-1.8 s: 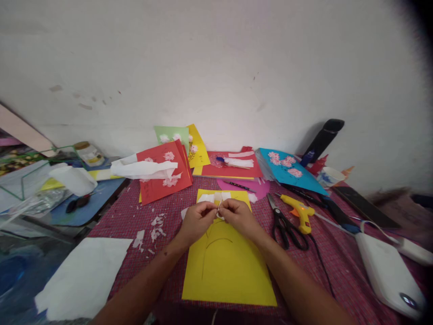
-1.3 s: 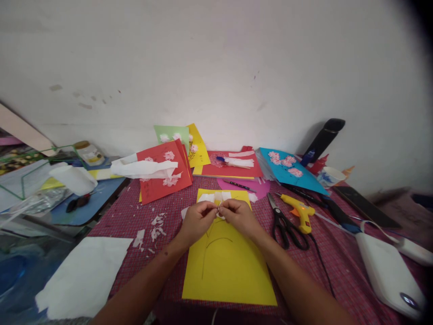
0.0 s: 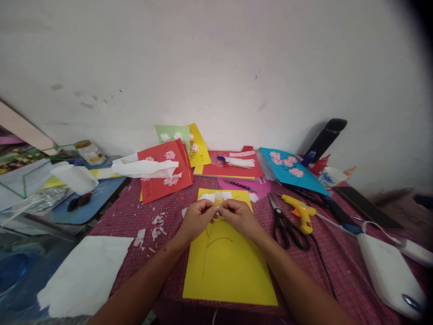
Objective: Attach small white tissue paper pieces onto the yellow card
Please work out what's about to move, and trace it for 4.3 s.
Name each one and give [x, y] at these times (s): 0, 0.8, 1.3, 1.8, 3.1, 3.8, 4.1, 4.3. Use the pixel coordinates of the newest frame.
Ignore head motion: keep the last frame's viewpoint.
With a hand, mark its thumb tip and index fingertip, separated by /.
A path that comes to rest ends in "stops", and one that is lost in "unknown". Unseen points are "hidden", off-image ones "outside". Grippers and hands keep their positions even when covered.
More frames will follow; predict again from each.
left hand: [217, 208]/[217, 211] [212, 204]/[212, 207] [217, 207]/[216, 211] [212, 204]/[212, 207] [207, 201]/[206, 204] [213, 207]/[215, 210] [217, 211]/[213, 208] [198, 199]/[194, 199]
right hand: [222, 209]/[225, 218] [224, 210]/[223, 214] [219, 212]/[221, 211] [228, 205]/[231, 209] [229, 204]/[230, 207] [225, 211]/[224, 213] [223, 211]/[222, 213] [225, 207]/[222, 206]

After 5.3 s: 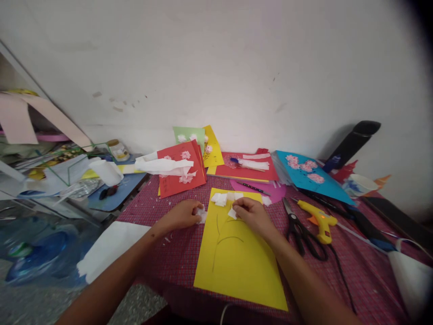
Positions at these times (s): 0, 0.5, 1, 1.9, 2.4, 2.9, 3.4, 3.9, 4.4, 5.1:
white tissue paper stack: [233, 213] [233, 214] [232, 214] [233, 214] [233, 213] [234, 212] [234, 206] [235, 199] stops
thin white tissue piece: [202, 215] [201, 216] [201, 215] [201, 212] [195, 206] [191, 205] [188, 203] stops
left hand: [198, 218]/[205, 211] [196, 215]/[201, 214] [197, 219]/[196, 219] [197, 211]/[196, 213] [192, 207]/[193, 205] [204, 202]/[205, 196] [228, 197]/[228, 196] [235, 206]/[238, 202] [234, 204]/[236, 204] [234, 203]/[235, 205]

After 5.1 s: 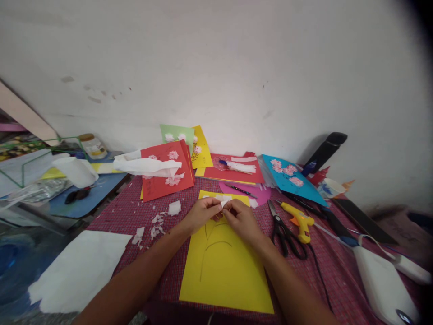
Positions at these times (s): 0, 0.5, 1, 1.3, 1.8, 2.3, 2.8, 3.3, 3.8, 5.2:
white tissue paper stack: [224, 204] [223, 204] [224, 204] [224, 204] [231, 199] [225, 205] [224, 204] [222, 208] [223, 210] [223, 204]
white tissue square: hidden hidden hidden hidden [223, 213] [227, 225] stops
right hand: [226, 211]/[225, 213] [226, 210]/[228, 210] [226, 209]/[227, 210] [229, 207]/[230, 211] [235, 202]/[235, 205] [230, 207]/[231, 210] [229, 208]/[228, 208] [224, 211]/[223, 204] [225, 210]/[228, 212] [229, 205]/[229, 211]

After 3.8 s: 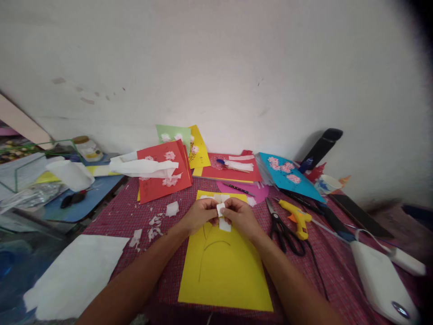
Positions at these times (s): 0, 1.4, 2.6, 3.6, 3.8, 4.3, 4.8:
left hand: [221, 213]/[221, 212] [217, 205]/[216, 202] [222, 209]/[224, 205] [222, 211]/[223, 203] [222, 209]/[222, 207] stops

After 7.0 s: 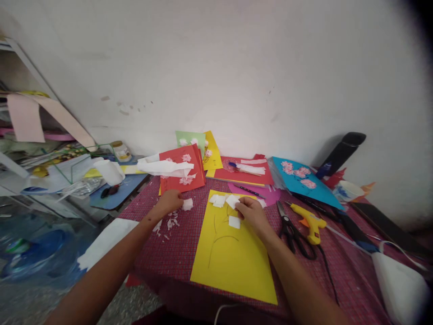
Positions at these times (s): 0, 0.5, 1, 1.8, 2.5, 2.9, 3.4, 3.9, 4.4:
left hand: [181, 201]/[182, 201] [229, 203]/[235, 202] [229, 206]/[232, 203] [232, 207]/[231, 206] [230, 208]/[231, 205] [231, 207]/[232, 204] [230, 207]/[231, 204] [229, 206]/[231, 204] [224, 202]/[226, 197]

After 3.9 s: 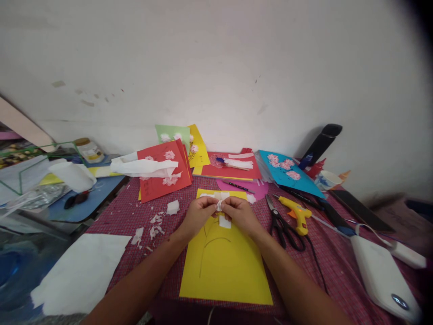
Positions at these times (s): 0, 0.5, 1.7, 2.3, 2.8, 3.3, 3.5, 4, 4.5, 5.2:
left hand: [219, 206]/[220, 204] [213, 203]/[214, 196] [214, 204]/[216, 200] [219, 206]/[218, 204] stops

